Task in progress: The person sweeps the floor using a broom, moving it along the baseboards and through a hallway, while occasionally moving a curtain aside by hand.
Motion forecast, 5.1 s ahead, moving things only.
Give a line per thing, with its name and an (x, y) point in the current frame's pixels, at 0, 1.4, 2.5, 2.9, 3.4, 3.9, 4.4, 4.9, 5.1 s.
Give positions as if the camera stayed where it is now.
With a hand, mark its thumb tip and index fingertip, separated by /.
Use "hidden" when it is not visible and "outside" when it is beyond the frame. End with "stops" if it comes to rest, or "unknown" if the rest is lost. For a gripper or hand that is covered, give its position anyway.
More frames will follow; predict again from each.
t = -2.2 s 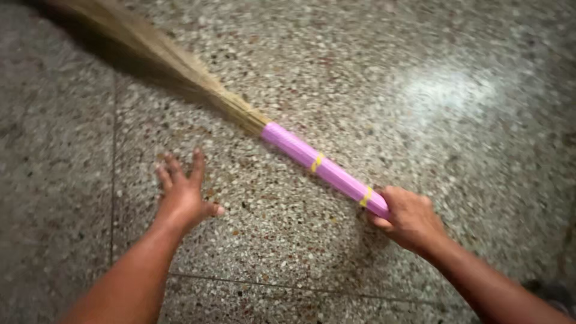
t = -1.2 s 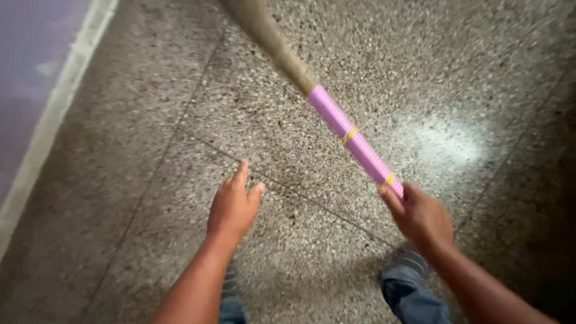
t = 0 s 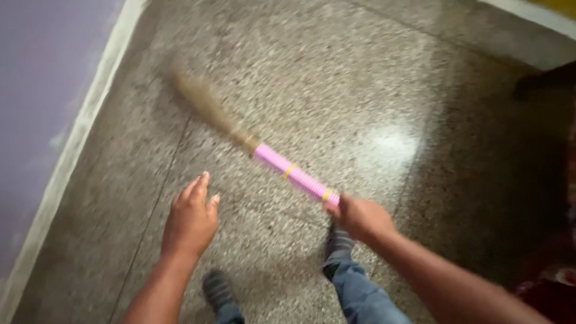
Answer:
grass broom with pink and green handle: (257, 149) (352, 137) (205, 158) (196, 99) (180, 152) (229, 31) (148, 59) (30, 262) outside
left hand: (216, 198)/(204, 174) (287, 156)/(275, 130) (147, 158)/(133, 139) (136, 154)/(124, 138) (119, 188)/(101, 175) (2, 191)/outside outside outside outside
right hand: (327, 204)/(345, 206) (418, 177)/(433, 177) (284, 170)/(287, 165) (276, 149)/(288, 146) (255, 160)/(266, 157) (295, 43)/(308, 49) (203, 36)/(217, 48) (19, 227)/(62, 229) outside/(21, 285)

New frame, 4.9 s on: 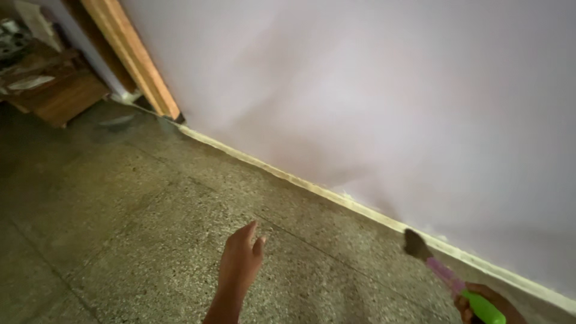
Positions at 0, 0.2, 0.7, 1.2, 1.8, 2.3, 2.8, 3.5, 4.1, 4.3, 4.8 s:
grass broom with pink and green handle: (434, 265) (388, 241) (299, 178) (232, 140) (218, 172) (189, 157) (185, 142) (222, 150) (240, 153) (255, 160) (217, 132)
left hand: (262, 236)/(253, 221) (236, 242)/(226, 226) (166, 218)/(156, 210) (115, 160)/(109, 152) (110, 168)/(108, 166) (138, 157)/(138, 150) (164, 133)/(171, 124) (185, 109)/(192, 103) (199, 103)/(208, 100) (212, 100)/(222, 97) (229, 110)/(239, 107)
right hand: (466, 273)/(456, 285) (424, 245)/(418, 256) (323, 181)/(323, 190) (255, 142)/(256, 149) (231, 186)/(230, 195) (197, 187)/(199, 197) (186, 171)/(191, 175) (201, 178)/(202, 182) (222, 169)/(224, 175) (231, 174)/(233, 180) (198, 154)/(208, 159)

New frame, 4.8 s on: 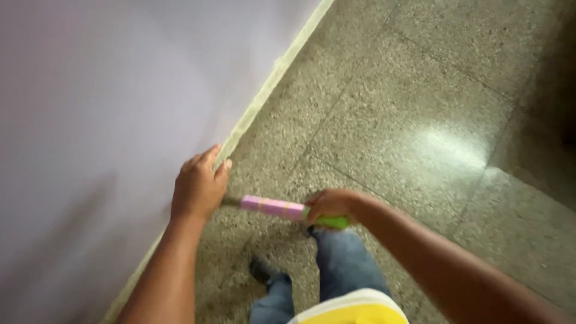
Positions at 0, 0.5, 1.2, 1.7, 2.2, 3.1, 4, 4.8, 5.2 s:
grass broom with pink and green handle: (245, 202) (306, 103) (332, 83) (319, 87) (392, 25) (409, 7) (384, 2) outside outside
left hand: (227, 164)/(215, 147) (251, 117)/(239, 104) (289, 78)/(280, 66) (301, 64)/(291, 52) (340, 37)/(330, 27) (363, 4)/outside outside outside outside
right hand: (309, 221)/(300, 212) (338, 121)/(339, 125) (404, 105)/(389, 95) (366, 102)/(358, 95) (435, 58)/(435, 60) (432, 49)/(433, 49) (425, 28)/(424, 29) (443, 10)/(435, 10) outside

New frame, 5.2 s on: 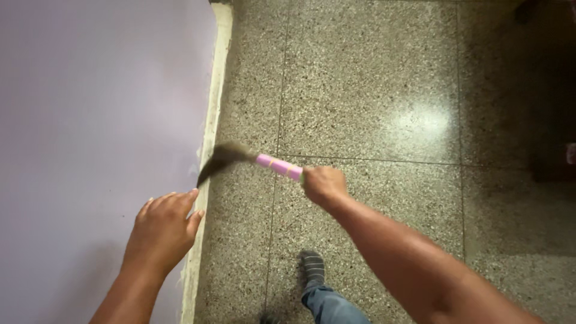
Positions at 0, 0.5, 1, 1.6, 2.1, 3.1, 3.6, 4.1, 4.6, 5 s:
grass broom with pink and green handle: (256, 158) (252, 197) (235, 185) (242, 117) (253, 96) (269, 67) outside (265, 10) outside outside
left hand: (201, 214)/(193, 192) (227, 175)/(221, 155) (220, 161)/(217, 146) (227, 99)/(224, 88) (222, 65)/(217, 54) (241, 0)/outside outside outside outside outside
right hand: (308, 182)/(310, 181) (338, 193)/(329, 181) (291, 183)/(291, 178) (312, 121)/(314, 120) (298, 91)/(298, 90) (310, 53)/(307, 55) outside outside outside outside

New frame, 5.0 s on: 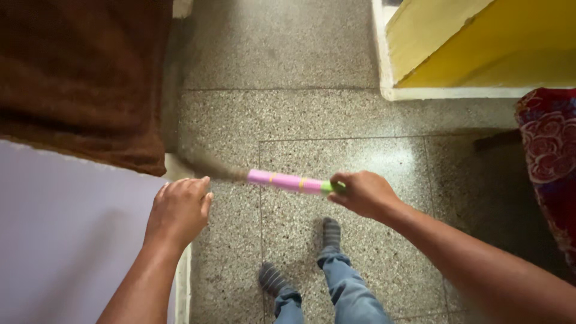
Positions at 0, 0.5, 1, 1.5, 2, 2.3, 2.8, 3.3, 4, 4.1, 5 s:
grass broom with pink and green handle: (251, 176) (274, 160) (282, 106) (212, 95) (220, 90) (226, 117) (195, 123) (211, 65) (208, 34) (210, 26) (214, 18)
brown patterned curtain: (83, 81) (83, 81) (83, 81) outside outside outside outside outside outside outside outside
left hand: (210, 195)/(206, 180) (210, 180)/(197, 166) (116, 131)/(60, 126) outside outside outside unknown
right hand: (332, 195)/(334, 186) (329, 176)/(334, 172) (346, 129)/(345, 130) (260, 85)/(244, 88) (260, 71)/(253, 72) (290, 100)/(295, 99) (271, 107)/(272, 103) (265, 79)/(267, 77) (254, 37)/(262, 39) (253, 37)/(263, 39) (269, 33)/(275, 36)

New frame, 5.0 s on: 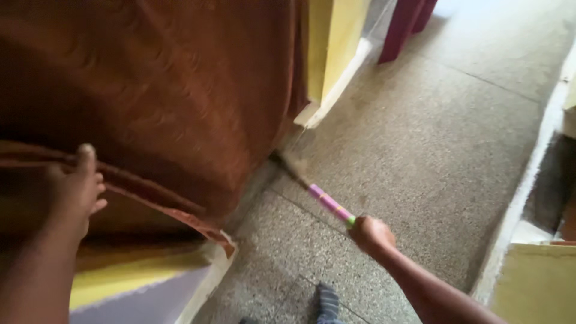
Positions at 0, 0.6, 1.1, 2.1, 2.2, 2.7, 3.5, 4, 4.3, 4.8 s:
grass broom with pink and green handle: (311, 188) (317, 170) (315, 186) (417, 226) (435, 223) (323, 270) (335, 284) (380, 310) (442, 292) outside
brown patterned curtain: (157, 99) (254, 206) stops
left hand: (87, 153)/(77, 167) (185, 203)/(168, 208) (222, 218)/(206, 212) (275, 226)/(265, 211) (274, 235)/(264, 219) (277, 260)/(272, 243) (253, 311)/(249, 292) (277, 314)/(273, 296) (328, 312)/(322, 291) (346, 309)/(341, 289)
right hand: (350, 231)/(356, 233) (343, 207)/(351, 208) (336, 236)/(339, 239) (414, 270)/(414, 283) (422, 271)/(420, 284) outside outside outside outside outside

